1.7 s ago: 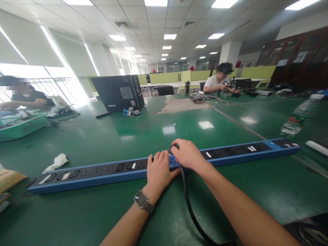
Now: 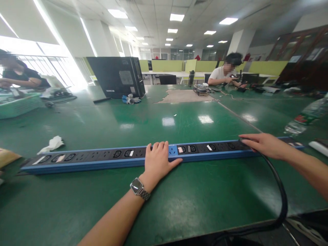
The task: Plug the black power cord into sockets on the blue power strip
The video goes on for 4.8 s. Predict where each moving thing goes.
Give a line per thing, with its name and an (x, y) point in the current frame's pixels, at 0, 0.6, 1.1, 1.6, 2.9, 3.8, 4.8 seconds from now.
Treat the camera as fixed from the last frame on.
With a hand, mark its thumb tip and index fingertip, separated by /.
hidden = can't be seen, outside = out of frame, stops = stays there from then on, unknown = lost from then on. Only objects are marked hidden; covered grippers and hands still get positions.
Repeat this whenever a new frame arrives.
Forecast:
black power cord with plug: (243, 141) (245, 144) (164, 151) (133, 148) (151, 144) (172, 150) (203, 145)
left hand: (156, 158)/(145, 143) (156, 158)/(145, 142) (146, 150)/(144, 139) (118, 149)/(115, 142) (136, 149)/(134, 138) (153, 153)/(150, 145) (156, 159)/(149, 144)
right hand: (219, 141)/(214, 138) (219, 137)/(216, 137) (154, 138)/(147, 134) (159, 142)/(159, 143) (159, 143)/(158, 145) (159, 142)/(158, 144) (180, 142)/(178, 139)

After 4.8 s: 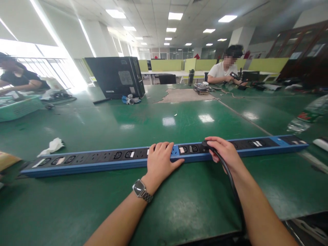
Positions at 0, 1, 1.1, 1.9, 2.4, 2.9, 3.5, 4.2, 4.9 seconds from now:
black power cord with plug: (207, 145) (212, 143) (227, 135) (251, 143) (252, 141) (254, 129) (168, 143) (133, 147) (138, 152)
left hand: (158, 159)/(151, 145) (158, 160)/(150, 146) (158, 160)/(150, 146) (157, 160)/(150, 145) (157, 160)/(150, 145) (157, 161)/(150, 143) (144, 147)/(144, 138) (113, 151)/(113, 143) (116, 157)/(117, 148)
right hand: (183, 142)/(181, 139) (191, 141)/(187, 137) (201, 136)/(197, 131) (221, 142)/(218, 139) (220, 144)/(218, 139) (224, 131)/(224, 129) (161, 138)/(160, 139) (161, 144)/(162, 145) (160, 144)/(162, 145)

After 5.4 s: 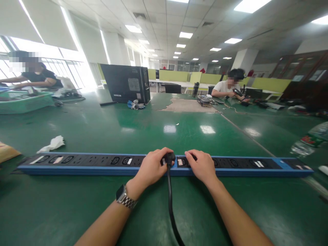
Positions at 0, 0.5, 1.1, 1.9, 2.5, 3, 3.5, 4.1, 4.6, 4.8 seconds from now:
black power cord with plug: (170, 159) (172, 162) (173, 160) (204, 157) (239, 144) (257, 162) (254, 150) (164, 153) (133, 156) (135, 158)
left hand: (148, 162)/(149, 154) (146, 166)/(152, 155) (148, 169)/(147, 157) (153, 173)/(147, 156) (153, 173)/(147, 155) (153, 173)/(147, 156) (154, 173)/(148, 152) (144, 157)/(141, 148) (114, 161)/(114, 152) (117, 161)/(117, 153)
right hand: (162, 152)/(161, 155) (163, 151)/(161, 155) (146, 171)/(146, 154) (180, 157)/(179, 154) (215, 147)/(213, 141) (231, 161)/(226, 156) (224, 152)/(221, 148) (162, 151)/(160, 153) (162, 151)/(162, 157) (161, 151)/(162, 157)

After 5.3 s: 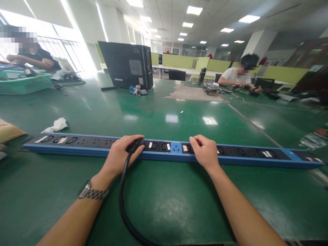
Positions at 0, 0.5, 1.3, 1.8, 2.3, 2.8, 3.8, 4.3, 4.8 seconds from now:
black power cord with plug: (137, 144) (173, 144) (191, 133) (214, 146) (246, 137) (264, 150) (175, 144) (161, 134) (131, 128)
left hand: (119, 145)/(117, 137) (153, 147)/(151, 141) (152, 158)/(148, 139) (153, 159)/(148, 139) (153, 160)/(148, 139) (153, 159)/(148, 139) (146, 149)/(151, 139) (138, 139)/(135, 130) (110, 128)/(107, 122)
right hand: (166, 138)/(166, 144) (166, 137)/(165, 144) (165, 141)/(165, 127) (189, 143)/(187, 141) (217, 137)/(216, 134) (236, 149)/(231, 145) (158, 146)/(154, 142) (167, 140)/(164, 145) (166, 140)/(163, 145)

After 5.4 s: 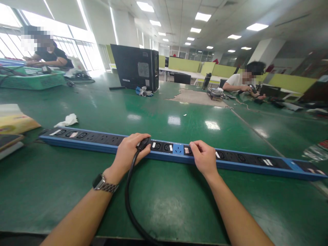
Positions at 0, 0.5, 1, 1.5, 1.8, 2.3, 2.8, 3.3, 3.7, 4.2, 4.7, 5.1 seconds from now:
black power cord with plug: (143, 143) (143, 145) (142, 145) (142, 146) (143, 145) (152, 140) (176, 147) (177, 148) (178, 148) (219, 146) (214, 152) (259, 139)
left hand: (125, 144)/(125, 137) (125, 145)/(125, 140) (125, 145)/(124, 137) (125, 146)/(123, 137) (125, 146)/(124, 137) (136, 141)/(133, 133) (157, 148)/(155, 141) (158, 149)/(155, 142) (154, 157)/(152, 140) (156, 160)/(152, 142) stops
right hand: (167, 143)/(165, 148) (167, 143)/(165, 149) (166, 143)/(164, 148) (167, 142)/(164, 148) (167, 142)/(165, 148) (176, 136)/(173, 141) (175, 136)/(173, 141) (174, 137)/(171, 142) (159, 145)/(158, 142) (198, 148)/(194, 136) (188, 155)/(185, 145) (231, 144)/(228, 134)

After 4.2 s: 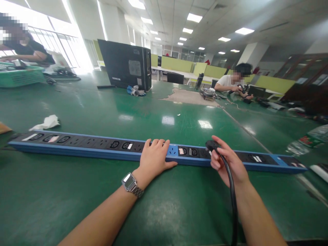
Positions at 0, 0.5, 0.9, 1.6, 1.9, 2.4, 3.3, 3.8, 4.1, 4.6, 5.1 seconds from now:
black power cord with plug: (212, 146) (207, 152) (248, 137) (249, 156) (206, 155) (130, 137) (171, 147) (173, 150) (216, 134) (211, 151) (234, 140)
left hand: (150, 162)/(146, 143) (151, 162)/(145, 142) (151, 162)/(145, 142) (151, 162)/(145, 142) (160, 166)/(159, 139) (111, 140)/(108, 132) (150, 150)/(149, 143) (145, 156)/(146, 143) (150, 162)/(147, 143) stops
right hand: (192, 148)/(188, 136) (183, 155)/(179, 145) (223, 143)/(220, 133) (224, 155)/(220, 151) (193, 157)/(184, 144) (175, 149)/(173, 152) (175, 149)/(173, 154) (148, 153)/(150, 144) (198, 139)/(194, 128) (186, 149)/(187, 147) (206, 142)/(209, 138)

